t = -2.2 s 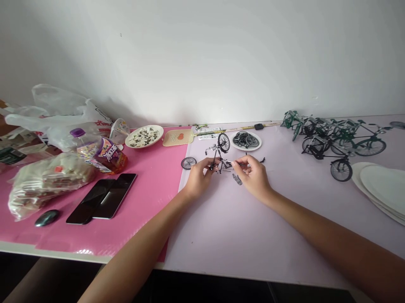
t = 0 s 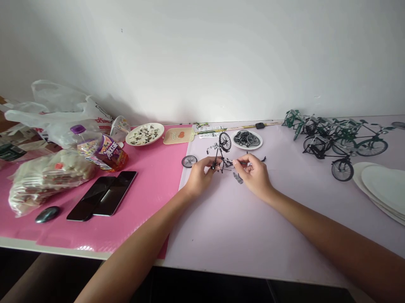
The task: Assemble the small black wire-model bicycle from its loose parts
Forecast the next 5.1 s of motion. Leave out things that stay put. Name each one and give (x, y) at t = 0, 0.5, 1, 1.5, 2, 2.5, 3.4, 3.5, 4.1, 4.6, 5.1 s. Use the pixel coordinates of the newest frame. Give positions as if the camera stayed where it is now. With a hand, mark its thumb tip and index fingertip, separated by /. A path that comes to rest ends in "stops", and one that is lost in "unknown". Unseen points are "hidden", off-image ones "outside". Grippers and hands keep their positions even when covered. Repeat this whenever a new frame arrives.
right hand: (234, 162)/(238, 166) (235, 162)/(239, 166) (234, 162)/(239, 166) (235, 161)/(239, 166) (235, 160)/(241, 165) (235, 162)/(236, 163) (239, 160)/(242, 175) (238, 161)/(240, 172) (237, 162)/(241, 173) (233, 167)/(236, 167) (234, 165)/(241, 172)

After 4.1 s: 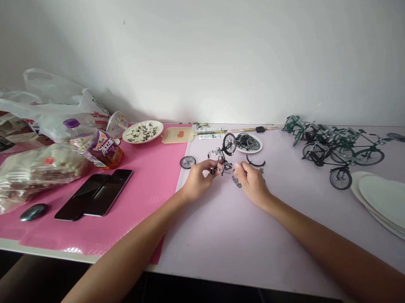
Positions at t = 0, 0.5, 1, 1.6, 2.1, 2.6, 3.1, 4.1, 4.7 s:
small black model bicycle frame: (223, 157) (221, 156) (222, 157) (222, 156) (222, 156) (212, 151) (212, 152) (220, 160) (220, 161)
small thin screwdriver: (234, 169) (234, 168) (234, 167) (234, 164) (238, 158) (246, 155) (242, 162) (242, 165) (239, 167)
thin black chain loop: hidden hidden hidden hidden hidden (242, 178) (239, 174) (227, 177) (226, 178)
left hand: (220, 171)/(223, 171) (218, 171)/(220, 170) (218, 171)/(218, 172) (217, 169)/(219, 169) (217, 170)/(219, 169) (213, 163)/(212, 164) (217, 163)/(211, 164) (229, 175)/(216, 171) (229, 175)/(216, 171)
right hand: (237, 166)/(240, 177) (233, 170)/(236, 171) (234, 169)/(240, 175) (238, 164)/(235, 170) (241, 163)/(238, 167) (246, 169)/(251, 168) (240, 171)/(243, 172) (241, 168)/(245, 177) (236, 167)/(233, 167)

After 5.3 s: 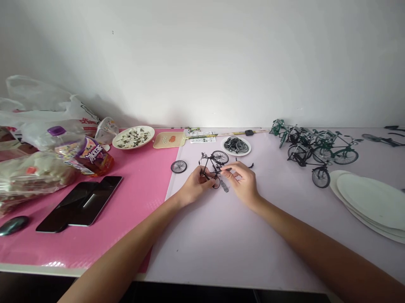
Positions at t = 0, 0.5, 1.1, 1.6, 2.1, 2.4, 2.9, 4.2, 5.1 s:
small thin screwdriver: (228, 170) (227, 172) (227, 173) (226, 174) (224, 173) (222, 175) (222, 178) (226, 172) (229, 171)
thin black chain loop: (215, 183) (215, 184) (215, 185) (215, 184) (215, 181) (213, 178) (212, 178) (216, 177) (216, 175)
left hand: (217, 180)/(208, 176) (217, 183)/(208, 177) (218, 183)/(208, 177) (218, 183)/(208, 177) (218, 178)/(207, 174) (216, 175)/(205, 172) (213, 171)/(202, 171) (212, 171)/(200, 170) (217, 175)/(204, 173)
right hand: (223, 171)/(221, 172) (228, 172)/(218, 171) (230, 172)/(220, 169) (228, 172)/(218, 171) (221, 173)/(221, 174) (219, 176)/(220, 179) (218, 180)/(219, 183) (221, 173)/(225, 178) (223, 171)/(228, 178)

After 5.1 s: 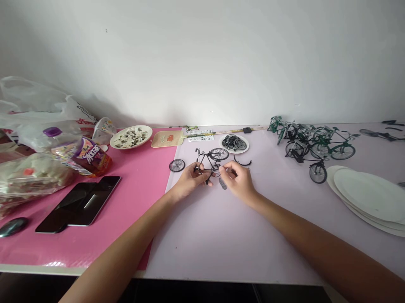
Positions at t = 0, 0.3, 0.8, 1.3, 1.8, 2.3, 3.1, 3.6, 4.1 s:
right hand: (221, 168)/(225, 175) (219, 169)/(224, 175) (229, 167)/(220, 168) (222, 171)/(213, 170) (220, 172)/(218, 171) (220, 171)/(219, 171) (220, 171)/(218, 171) (221, 170)/(218, 169) (222, 166)/(234, 178)

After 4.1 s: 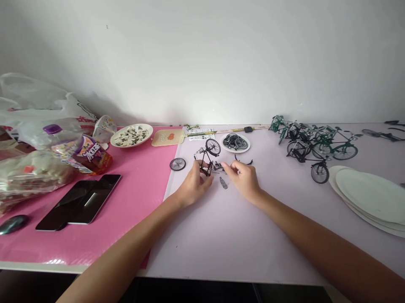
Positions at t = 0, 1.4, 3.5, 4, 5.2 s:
small black model bicycle frame: (206, 157) (207, 157) (197, 153) (195, 154) (210, 161)
small thin screwdriver: (225, 168) (224, 167) (241, 142) (236, 155) (230, 166)
left hand: (214, 178)/(207, 169) (217, 181)/(210, 173) (205, 163)/(199, 164) (201, 160)/(193, 162) (216, 170)/(206, 170)
right hand: (223, 165)/(236, 177) (222, 168)/(225, 170) (223, 166)/(234, 171) (232, 166)/(236, 167) (222, 169)/(226, 171)

